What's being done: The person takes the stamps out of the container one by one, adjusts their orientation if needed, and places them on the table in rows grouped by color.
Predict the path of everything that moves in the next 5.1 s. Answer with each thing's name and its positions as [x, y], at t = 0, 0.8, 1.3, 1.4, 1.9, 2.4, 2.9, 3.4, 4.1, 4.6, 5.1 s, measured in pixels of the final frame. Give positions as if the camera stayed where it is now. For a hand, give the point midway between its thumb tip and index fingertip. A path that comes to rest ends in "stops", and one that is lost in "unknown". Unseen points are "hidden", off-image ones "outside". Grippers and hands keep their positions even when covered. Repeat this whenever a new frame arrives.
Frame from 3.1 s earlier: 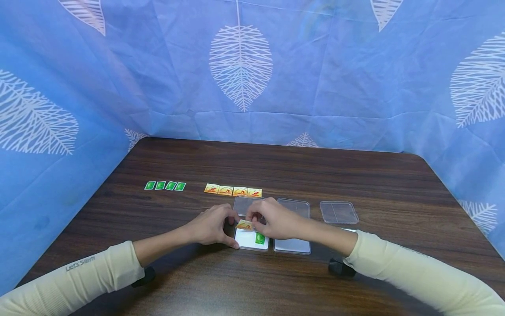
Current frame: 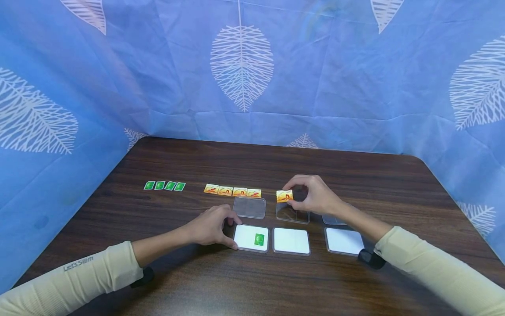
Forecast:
yellow-orange stamp: [285, 196] [289, 193] [289, 190] [285, 190] [269, 191] stops
right hand: [292, 197] [297, 194] [295, 192] [291, 191] [276, 192] [275, 194] [275, 193] [276, 194] [277, 194] [275, 235] [271, 241]

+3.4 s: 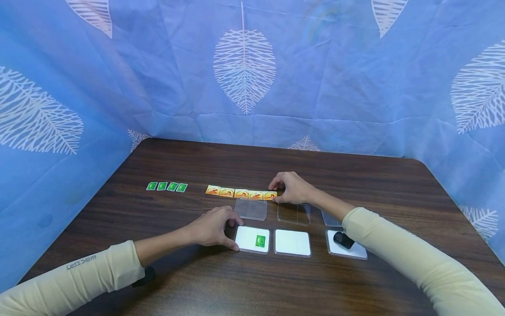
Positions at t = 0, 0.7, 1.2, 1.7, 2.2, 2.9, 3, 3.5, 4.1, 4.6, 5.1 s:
left hand: [247, 238] [247, 238] [248, 238] [248, 239] [247, 239] [266, 235] [267, 237] stops
right hand: [277, 196] [279, 196] [276, 236] [272, 242] stops

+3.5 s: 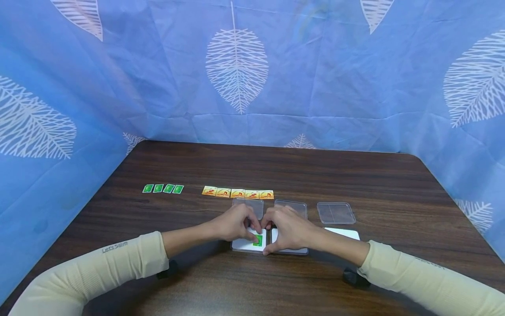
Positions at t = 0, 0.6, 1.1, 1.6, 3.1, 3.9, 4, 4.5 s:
green stamp: [258, 241] [258, 240] [257, 240] [257, 241] [238, 225] [237, 220] [237, 220] [229, 218]
left hand: [264, 239] [264, 239] [263, 240] [261, 240] [246, 221] [242, 216] stops

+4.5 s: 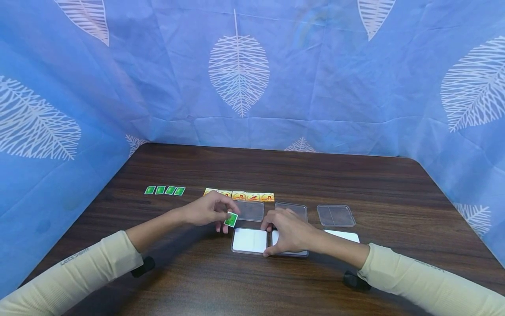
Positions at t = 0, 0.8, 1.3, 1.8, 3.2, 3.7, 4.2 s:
green stamp: [230, 219] [226, 219] [224, 217] [209, 209] [154, 189] [142, 188] [140, 187]
left hand: [241, 216] [235, 221] [233, 221] [218, 212] [164, 190] [152, 190] [149, 189]

